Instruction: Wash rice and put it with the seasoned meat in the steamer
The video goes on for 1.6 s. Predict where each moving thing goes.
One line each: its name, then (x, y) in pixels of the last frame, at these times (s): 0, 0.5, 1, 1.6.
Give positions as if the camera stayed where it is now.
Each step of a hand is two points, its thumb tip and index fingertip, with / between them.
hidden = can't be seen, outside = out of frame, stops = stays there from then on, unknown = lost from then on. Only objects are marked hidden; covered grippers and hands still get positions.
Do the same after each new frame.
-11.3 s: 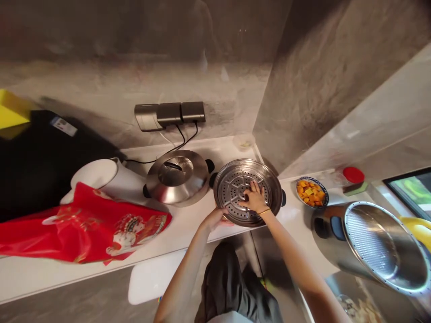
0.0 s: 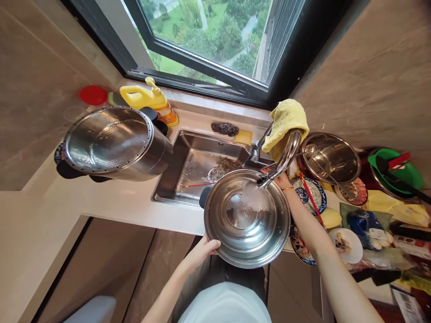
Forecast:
left hand: (220, 242)/(221, 225) (219, 242)/(219, 224) (212, 246)/(214, 231) (209, 246)/(214, 232)

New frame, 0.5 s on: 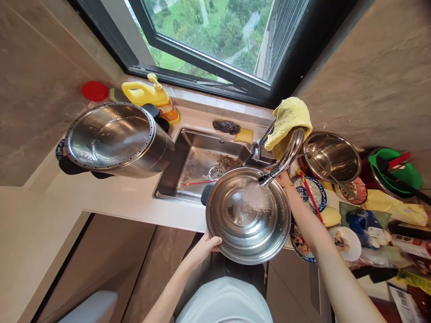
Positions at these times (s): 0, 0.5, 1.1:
left hand: (220, 239)/(220, 221) (213, 242)/(215, 228) (211, 243)/(215, 229)

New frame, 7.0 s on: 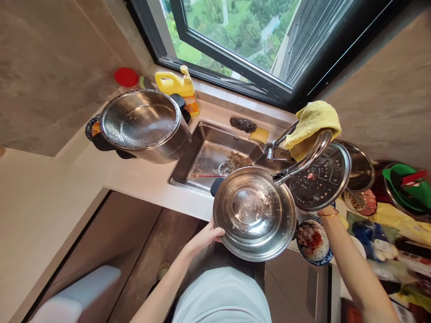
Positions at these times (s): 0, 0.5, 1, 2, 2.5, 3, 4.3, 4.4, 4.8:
steel steamer pot with black handles: (254, 213) (255, 212) (256, 212) (253, 213) (221, 224) (14, 251) hidden hidden hidden
perforated steel steamer plate: hidden hidden (247, 225) (250, 208) (221, 212) (76, 224) hidden hidden hidden
left hand: (225, 233)/(228, 213) (225, 233)/(227, 217) (228, 231)/(230, 214) (228, 232)/(232, 222) (194, 256)/(202, 242) (42, 286)/(59, 271) (137, 219)/(151, 210) (179, 219)/(189, 211) (296, 231)/(289, 222)

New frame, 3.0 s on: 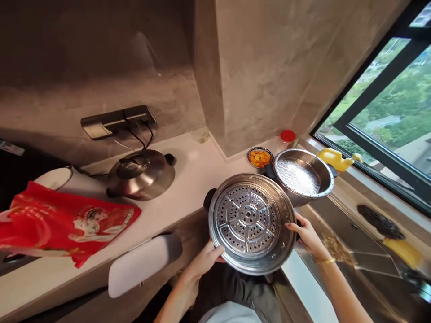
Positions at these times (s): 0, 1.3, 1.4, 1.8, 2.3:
steel steamer pot with black handles: (252, 223) hidden hidden hidden (301, 262)
left hand: (227, 249)/(229, 244) (278, 246)/(276, 242) (320, 285)/(315, 278) outside outside
right hand: (286, 224)/(283, 212) (335, 322)/(327, 317) outside outside outside

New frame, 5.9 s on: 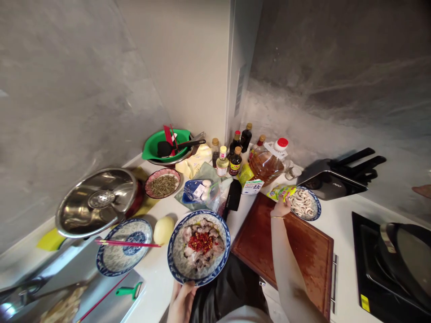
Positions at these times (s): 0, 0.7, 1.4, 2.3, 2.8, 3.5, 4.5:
blue patterned bowl of seasoned meat: (199, 247) (209, 248) (195, 245) (186, 249) (187, 249) (188, 250) (180, 255)
yellow-green seasoning packet: (282, 193) (289, 186) (232, 242) (218, 244) (213, 247) (207, 259) (181, 264)
left hand: (193, 278)/(187, 259) (202, 286)/(193, 260) (192, 283)/(186, 254) (182, 288)/(176, 258) (184, 289)/(178, 258) (185, 290)/(177, 260) (177, 294)/(165, 262)
right hand: (280, 190)/(279, 189) (286, 195)/(287, 196) (250, 239)/(242, 237) (237, 235)/(224, 238) (234, 237)/(217, 241) (230, 247)/(211, 253) (207, 246)/(182, 256)

